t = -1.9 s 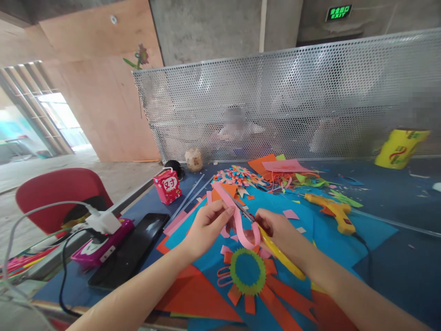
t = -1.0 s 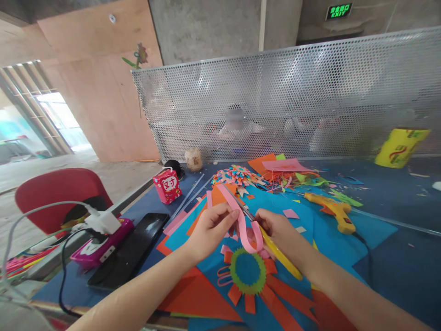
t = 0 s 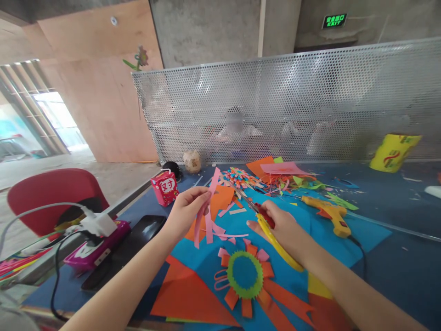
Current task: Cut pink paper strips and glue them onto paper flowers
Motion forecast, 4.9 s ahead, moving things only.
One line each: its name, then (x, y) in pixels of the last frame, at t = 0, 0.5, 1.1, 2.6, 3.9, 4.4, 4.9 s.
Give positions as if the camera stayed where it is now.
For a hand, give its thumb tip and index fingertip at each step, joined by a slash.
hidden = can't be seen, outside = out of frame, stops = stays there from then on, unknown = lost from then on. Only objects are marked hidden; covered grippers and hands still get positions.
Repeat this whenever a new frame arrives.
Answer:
yellow and red scissors: (263, 222) (264, 222) (266, 218) (258, 210) (283, 188) (277, 187) (264, 202)
long pink paper strip: (207, 202) (207, 213) (211, 217) (210, 227) stops
left hand: (212, 193)/(213, 198) (218, 204)/(222, 208) (220, 207)/(222, 210) (227, 217)/(229, 205) (268, 171)/(264, 166) (266, 159)/(267, 167) (228, 191)/(227, 190)
right hand: (251, 224)/(259, 219) (248, 223)/(262, 224) (254, 218)/(271, 221) (256, 215)/(259, 206) (277, 191)/(285, 185) (278, 195)/(282, 185) (266, 208)/(267, 196)

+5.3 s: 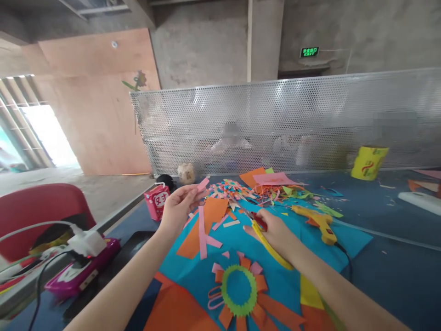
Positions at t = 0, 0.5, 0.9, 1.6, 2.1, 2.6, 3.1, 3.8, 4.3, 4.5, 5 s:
medium pink paper strip: (202, 186) (225, 201) (232, 196) (235, 194) (228, 201) (236, 232) (236, 232) (236, 229) (223, 198) (222, 197) (230, 202)
left hand: (198, 190)/(198, 189) (217, 205)/(215, 205) (219, 206)/(218, 208) (221, 208)/(218, 209) (213, 202)/(220, 202) (228, 222)/(227, 216) (233, 233)/(238, 222) (230, 237)/(230, 216) (219, 209)/(218, 207) (217, 205)/(217, 204) (223, 213)/(223, 212)
right hand: (246, 227)/(256, 224) (244, 229)/(253, 229) (244, 228)/(254, 228) (243, 231)/(255, 231) (242, 237)/(258, 237) (244, 232)/(260, 233) (251, 223)/(262, 227) (256, 220)/(261, 221) (253, 222)/(261, 221) (252, 227)/(261, 226) (248, 233)/(259, 233)

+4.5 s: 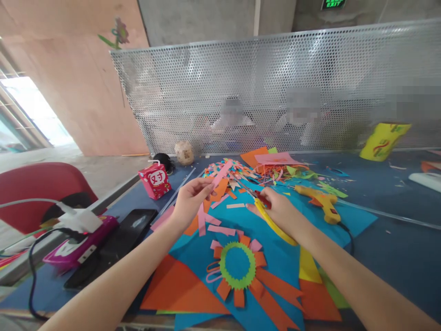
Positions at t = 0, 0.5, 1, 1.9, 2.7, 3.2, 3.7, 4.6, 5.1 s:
long pink paper strip: (202, 220) (202, 220) (202, 220) (202, 220) (202, 220) (195, 212) (204, 195) (159, 176) (192, 189)
medium pink paper strip: (220, 175) (229, 181) (229, 181) (225, 184) (228, 215) stops
left hand: (215, 184)/(215, 183) (222, 191)/(222, 191) (222, 190)/(222, 190) (220, 190)/(220, 190) (202, 206)/(203, 205) (207, 205)/(203, 198) (210, 193)/(210, 184) (185, 168)/(186, 169) (213, 183)/(212, 188)
right hand: (252, 206)/(262, 205) (248, 212)/(259, 212) (248, 213)/(259, 212) (247, 211)/(264, 214) (253, 204)/(261, 205) (253, 205)/(260, 205) (248, 204)/(258, 204) (247, 215)/(256, 211) (237, 209)/(251, 204)

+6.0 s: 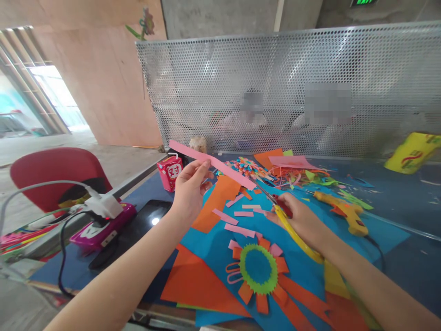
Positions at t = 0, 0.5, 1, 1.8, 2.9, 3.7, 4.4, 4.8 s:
yellow and red scissors: (279, 209) (279, 211) (280, 209) (288, 202) (283, 204) stops
yellow hot glue gun: (345, 211) (345, 211) (345, 211) (345, 211) (345, 211) (345, 211) (330, 190) (319, 176)
long pink paper strip: (212, 162) (207, 160) (205, 159) (190, 227) stops
short pink paper strip: hidden hidden hidden hidden (230, 210) (227, 189) (229, 193) (230, 188)
left hand: (211, 163)/(208, 164) (208, 161)/(204, 164) (205, 159)/(201, 161) (216, 197)/(217, 193) (226, 207)/(228, 212) (234, 197)/(232, 199) (234, 190)/(234, 193) (234, 186)/(229, 193)
right hand: (267, 214)/(274, 207) (266, 216)/(275, 214) (267, 214)/(276, 212) (284, 205)/(292, 198) (245, 217)/(238, 212) (259, 259)/(262, 235) unknown

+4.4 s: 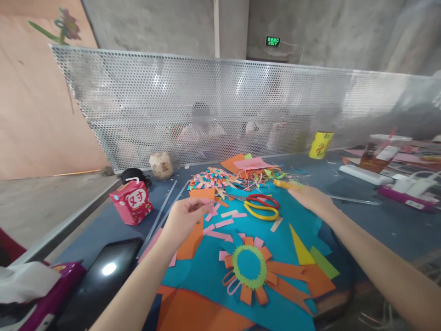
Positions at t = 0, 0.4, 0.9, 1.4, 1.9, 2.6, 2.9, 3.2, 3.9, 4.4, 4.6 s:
yellow hot glue gun: (285, 183) (277, 175) (254, 198) (255, 198) (256, 198) (254, 198) (285, 180) (294, 191) (300, 198) stops
paper flower rosette: (249, 266) (249, 266) (249, 266) (249, 266) (249, 266) (249, 266) (249, 266) (249, 266) (252, 272) (239, 222) (241, 215)
short pink paper strip: (209, 208) (209, 203) (207, 204) (207, 203) (208, 204) (210, 203) (209, 201) (209, 201) (209, 201) (196, 195) (193, 195)
left hand: (213, 204)/(213, 206) (212, 200)/(209, 208) (212, 201)/(209, 207) (212, 200)/(208, 207) (211, 199)/(207, 207) (212, 199)/(209, 207) (212, 198)/(208, 204) (212, 199)/(208, 203) (213, 198)/(208, 204) (198, 192)/(197, 197) (197, 191)/(196, 195)

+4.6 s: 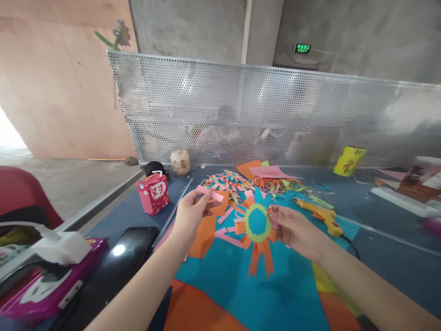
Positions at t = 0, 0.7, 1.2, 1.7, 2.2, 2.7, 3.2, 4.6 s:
paper flower rosette: (258, 222) (257, 227) (259, 224) (260, 225) (260, 224) (259, 226) (259, 227) (275, 215)
short pink paper strip: (210, 194) (231, 205) (230, 204) (231, 203) (231, 205) (231, 207) (231, 206) (239, 212)
left hand: (216, 191)/(213, 195) (236, 202)/(233, 211) (237, 203)/(235, 211) (238, 203)/(239, 211) (238, 203)/(238, 211) (238, 204)/(236, 213) (238, 205)/(237, 213) (229, 192)/(233, 191)
right hand: (267, 212)/(269, 211) (269, 217)/(271, 215) (271, 215)/(271, 212) (271, 214)/(273, 211) (271, 213)/(273, 212) (272, 214)/(273, 212) (272, 217)/(274, 214) (294, 227)/(294, 219)

